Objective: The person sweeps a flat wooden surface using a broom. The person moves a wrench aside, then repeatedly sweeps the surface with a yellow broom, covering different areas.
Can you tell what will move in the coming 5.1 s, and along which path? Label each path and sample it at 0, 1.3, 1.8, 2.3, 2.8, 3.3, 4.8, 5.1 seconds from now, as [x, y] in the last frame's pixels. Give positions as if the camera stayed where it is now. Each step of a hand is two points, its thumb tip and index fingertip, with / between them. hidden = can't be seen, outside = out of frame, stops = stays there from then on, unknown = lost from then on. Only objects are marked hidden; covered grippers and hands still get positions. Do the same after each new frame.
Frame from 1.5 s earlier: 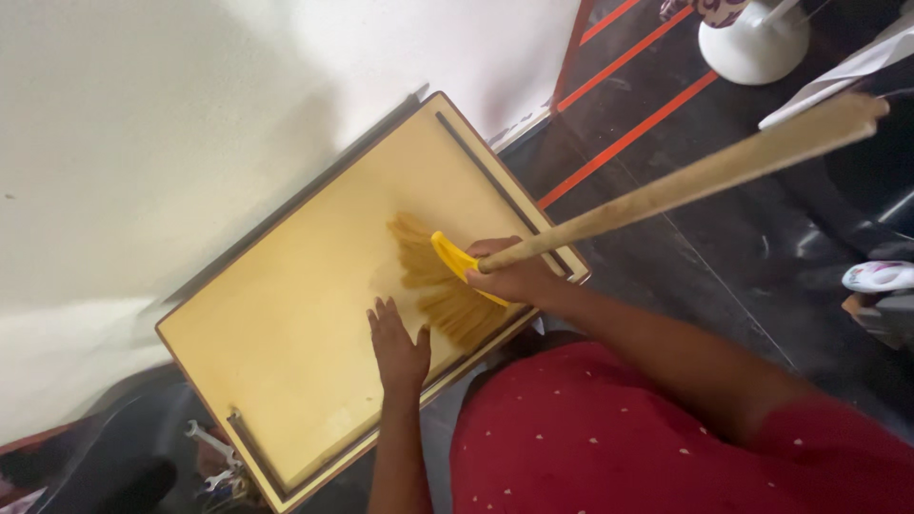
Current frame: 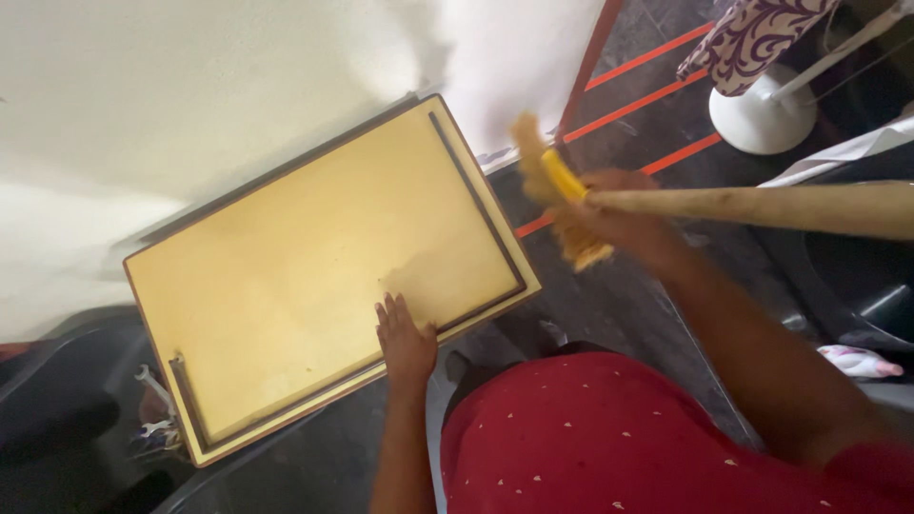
yellow broom with wooden handle: [566, 181] [488, 287] [596, 163] [455, 299] [580, 170] [416, 321] [384, 334] [473, 284]
left hand: [432, 323]/[397, 296] [419, 342]/[398, 308] [421, 345]/[393, 316] [398, 358]/[375, 332] [381, 351]/[352, 321] [365, 355]/[337, 325] [333, 380]/[305, 351] [336, 379]/[310, 347]
right hand: [569, 207]/[568, 200] [494, 277]/[486, 272] [601, 189]/[606, 181] [467, 288]/[460, 282] [577, 196]/[592, 185] [427, 316]/[422, 304] [386, 337]/[386, 327] [465, 277]/[478, 256]

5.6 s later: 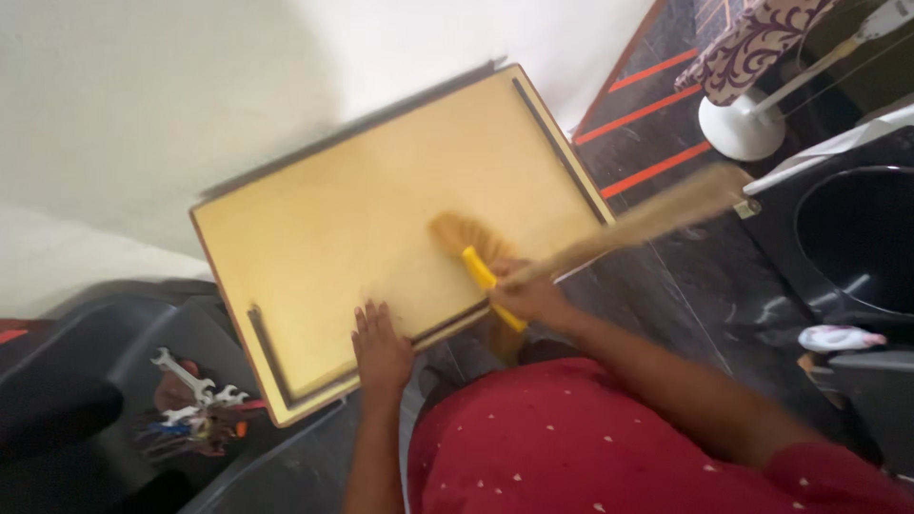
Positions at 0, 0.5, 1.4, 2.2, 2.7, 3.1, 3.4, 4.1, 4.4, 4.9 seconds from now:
yellow broom with wooden handle: [484, 277] [511, 267] [442, 286] [489, 223] [441, 266] [506, 146] [384, 285] [410, 212] [429, 191] [427, 183]
left hand: [404, 338]/[381, 304] [388, 343]/[363, 309] [375, 340]/[348, 309] [367, 350]/[334, 325] [354, 353]/[321, 328] [341, 358]/[306, 336] [327, 363]/[291, 342] [318, 355]/[285, 332] [329, 352]/[300, 332] [330, 344]/[294, 326]
right hand: [490, 293]/[490, 280] [513, 262]/[518, 251] [448, 290]/[450, 286] [502, 237]/[505, 226] [442, 256]/[446, 247] [506, 175]/[516, 163] [404, 307]/[405, 291] [413, 204]/[414, 197] [434, 181]/[434, 174] [429, 174]/[429, 169]

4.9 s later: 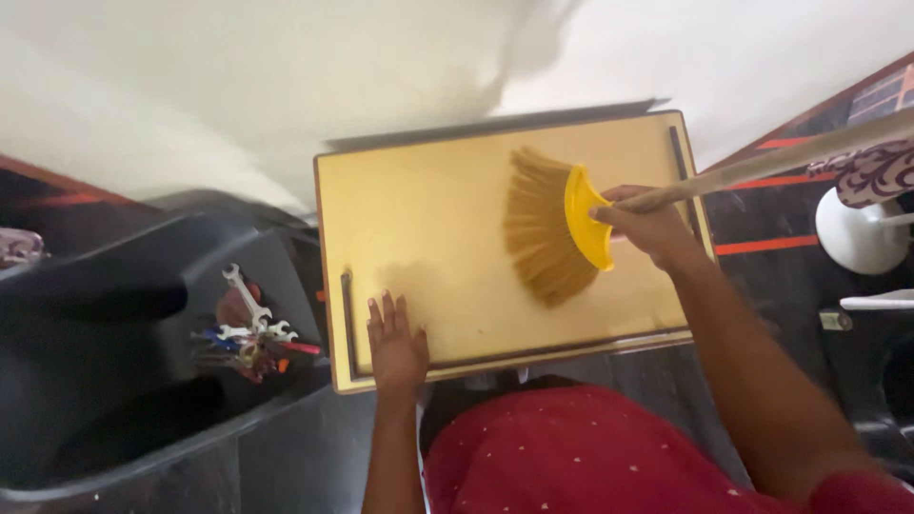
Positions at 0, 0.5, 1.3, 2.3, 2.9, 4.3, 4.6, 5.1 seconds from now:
yellow broom with wooden handle: [587, 217] [436, 247] [396, 234] [421, 166] [416, 337] [395, 182] [360, 243] [368, 277]
left hand: [423, 325]/[398, 296] [368, 326]/[347, 295] [389, 372]/[341, 342] [365, 374]/[333, 350] [356, 382]/[338, 347] [352, 366]/[308, 336] [370, 358]/[327, 313] [400, 324]/[357, 297]
right hand: [596, 211]/[593, 204] [445, 269]/[452, 257] [410, 257]/[415, 248] [427, 170]/[431, 159] [410, 318]/[408, 317] [393, 190]/[400, 169] [378, 263]/[372, 242] [360, 272]/[368, 262]

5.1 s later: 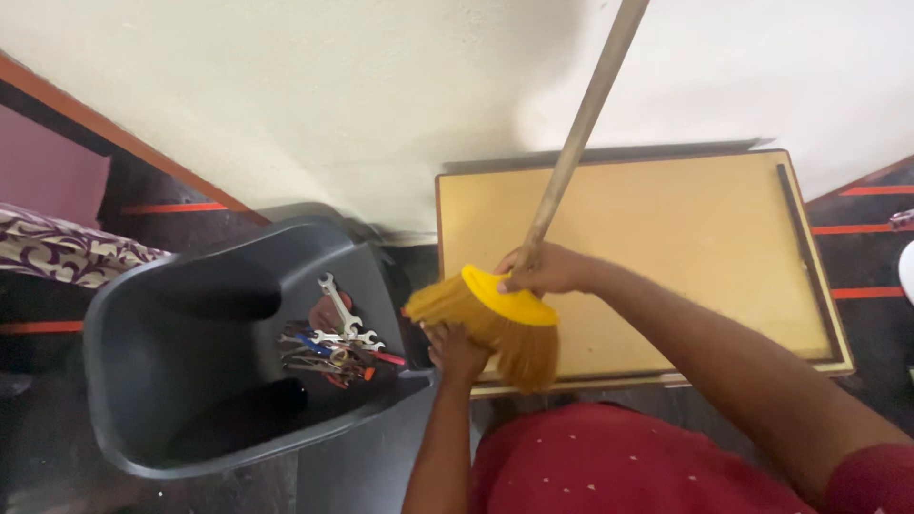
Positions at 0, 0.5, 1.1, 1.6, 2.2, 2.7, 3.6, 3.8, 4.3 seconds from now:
yellow broom with wooden handle: [506, 297] [584, 169] [482, 234] [502, 226] [533, 164] [478, 175] [526, 183] [615, 204] [662, 167]
left hand: [499, 348]/[456, 318] [506, 326]/[458, 270] [506, 329]/[471, 265] [505, 331]/[474, 268] [505, 327]/[467, 246] stops
right hand: [504, 291]/[502, 283] [576, 165]/[585, 151] [485, 229]/[480, 216] [502, 222]/[502, 211] [533, 162]/[536, 150] [486, 191]/[492, 182] [528, 200]/[540, 185] [614, 198]/[628, 188] [658, 176]/[671, 163]

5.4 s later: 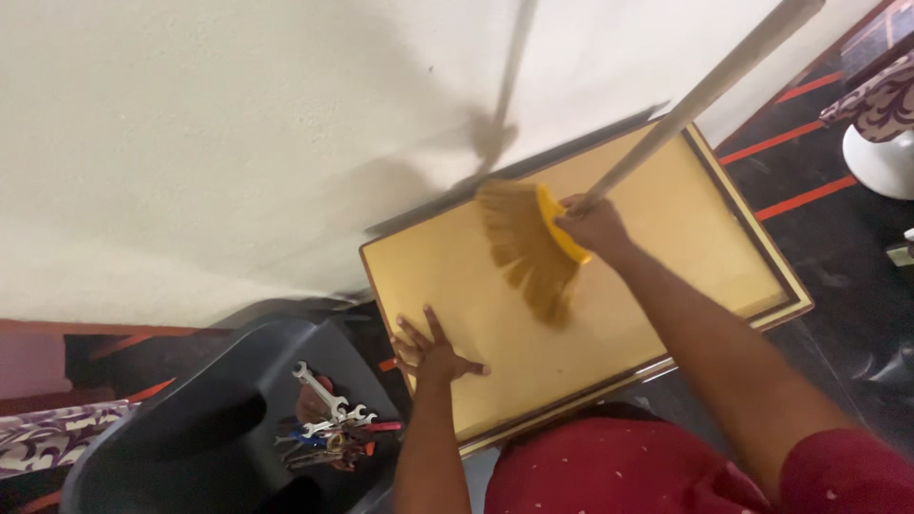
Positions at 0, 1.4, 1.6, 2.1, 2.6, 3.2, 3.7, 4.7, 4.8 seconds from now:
yellow broom with wooden handle: [557, 224] [663, 191] [723, 136] [699, 178] [692, 207] [875, 105] [816, 147] [836, 162] [858, 160]
left hand: [488, 372]/[422, 307] [548, 360]/[492, 290] [550, 359]/[494, 291] [554, 334]/[502, 291] [608, 305]/[563, 260] [690, 277]/[631, 224] [695, 275]/[632, 221] stops
right hand: [559, 220]/[567, 205] [664, 186]/[673, 170] [721, 154]/[728, 143] [702, 183]/[714, 162] [697, 205]/[698, 192] [870, 106]/[873, 92] [822, 139]/[810, 129] [831, 146]/[823, 134] [850, 146]/[840, 141]

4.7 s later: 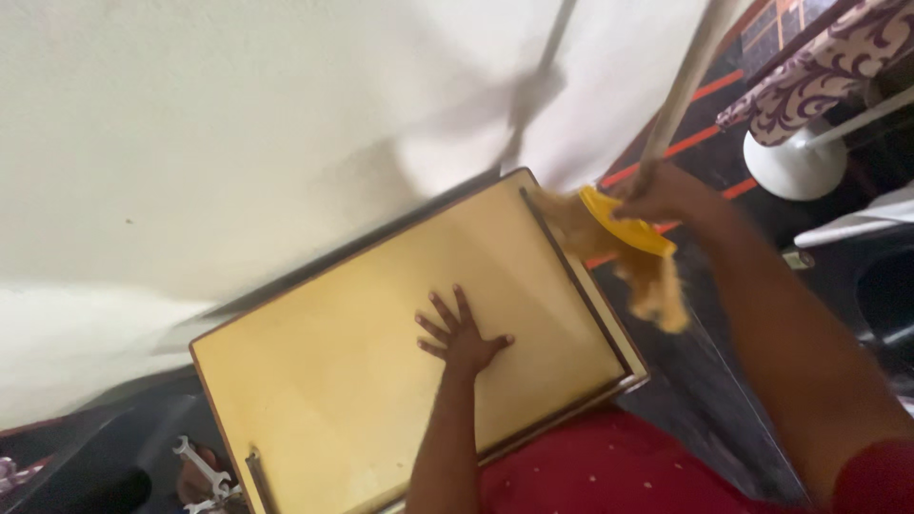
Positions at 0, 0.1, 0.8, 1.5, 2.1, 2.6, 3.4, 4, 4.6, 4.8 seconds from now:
yellow broom with wooden handle: [623, 226] [639, 225] [587, 205] [683, 173] [635, 242] [616, 246] [589, 183] [628, 206] [562, 184] [572, 202]
right hand: [613, 212]/[612, 194] [628, 214]/[625, 203] [602, 192]/[589, 186] [691, 171]/[700, 147] [635, 237]/[643, 217] [621, 243]/[619, 228] [592, 187]/[594, 168] [634, 214]/[633, 194] [577, 191]/[572, 173] [587, 207]/[582, 189]

